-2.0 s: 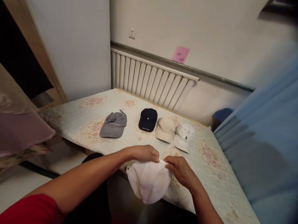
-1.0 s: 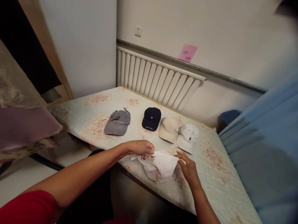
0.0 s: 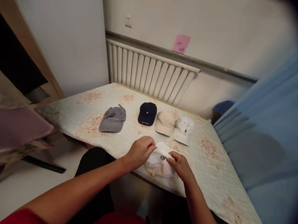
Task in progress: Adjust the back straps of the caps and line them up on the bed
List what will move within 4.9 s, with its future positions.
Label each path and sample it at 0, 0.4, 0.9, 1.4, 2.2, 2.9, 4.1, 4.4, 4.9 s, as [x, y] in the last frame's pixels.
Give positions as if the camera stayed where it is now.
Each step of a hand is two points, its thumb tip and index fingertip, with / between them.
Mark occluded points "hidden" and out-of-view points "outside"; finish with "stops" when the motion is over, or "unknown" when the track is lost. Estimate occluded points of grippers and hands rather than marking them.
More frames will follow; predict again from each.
left hand: [155, 148]/[154, 150] [153, 162]/[153, 163] [153, 158]/[153, 163] [150, 162]/[152, 162] [152, 161]/[150, 166] [148, 156]/[145, 158] [143, 155]/[148, 156] [143, 147]/[147, 147] [157, 173]/[157, 171]
right hand: [167, 159]/[166, 160] [169, 158]/[169, 160] [170, 160]/[170, 162] [171, 162]/[170, 163] [148, 180]/[147, 182] [152, 184]/[148, 187] [162, 183]/[158, 187] [163, 178]/[160, 181] [158, 172]/[154, 173]

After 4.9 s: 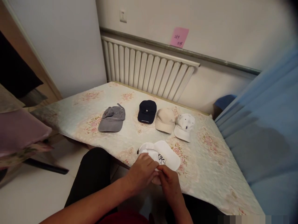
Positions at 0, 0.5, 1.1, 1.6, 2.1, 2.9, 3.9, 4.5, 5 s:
white cap with black CK logo: [159, 157] [154, 159] [151, 154] [149, 152] [145, 149] [145, 149] [148, 167] [151, 159] [150, 155]
left hand: [157, 172]/[158, 170] [145, 154]/[143, 158] [150, 168]/[151, 167] [142, 158]/[143, 160] [147, 166]/[148, 166] [150, 163]/[148, 164] [135, 139]/[137, 141] unknown
right hand: [159, 171]/[155, 172] [159, 170]/[159, 175] [151, 167]/[149, 172] [157, 171]/[153, 167] [154, 169]/[151, 166] [160, 171]/[156, 169] [167, 176]/[165, 181] [170, 154]/[167, 152] [166, 154]/[163, 153]

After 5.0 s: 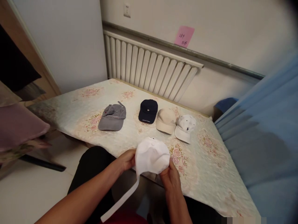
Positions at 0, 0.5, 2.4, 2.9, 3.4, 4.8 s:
white cap with black CK logo: [152, 156] [157, 152] [161, 138] [160, 139] [159, 138] [158, 140]
left hand: [144, 152]/[145, 151] [150, 143]/[154, 145] [150, 159]/[153, 159] [157, 158]/[161, 156] [159, 154]/[157, 155] [157, 172]/[156, 177]
right hand: [169, 156]/[165, 155] [167, 160]/[168, 158] [167, 148]/[165, 152] [164, 148]/[158, 149] [162, 149]/[158, 148] [163, 153]/[164, 154]

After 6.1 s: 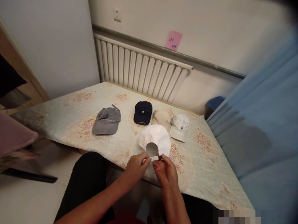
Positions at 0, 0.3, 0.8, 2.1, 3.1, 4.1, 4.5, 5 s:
left hand: [150, 159]/[148, 165] [149, 159]/[147, 165] [149, 159]/[147, 166] [149, 160]/[147, 166] [149, 159]/[149, 164] [154, 161]/[154, 165] [152, 161]/[153, 167] [152, 160]/[150, 163]
right hand: [162, 155]/[163, 156] [161, 155]/[162, 155] [161, 155]/[162, 156] [160, 155]/[162, 156] [159, 157]/[161, 156] [156, 160]/[159, 159] stops

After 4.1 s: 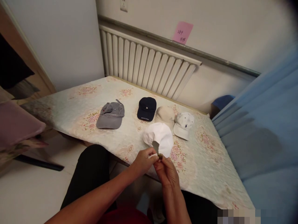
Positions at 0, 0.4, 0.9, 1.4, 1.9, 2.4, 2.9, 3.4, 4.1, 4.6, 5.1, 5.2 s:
left hand: [157, 157]/[157, 160] [156, 157]/[156, 163] [156, 156]/[154, 159] [156, 157]/[154, 159] [156, 159]/[156, 161] [157, 159]/[155, 158] [156, 159]/[155, 158] [156, 159]/[156, 157] [146, 155]/[147, 155] [154, 157]/[152, 157] [158, 158]/[157, 159] [157, 158]/[157, 158]
right hand: [160, 156]/[163, 155] [162, 157]/[164, 156] [160, 158]/[164, 157] [159, 159]/[163, 159] stops

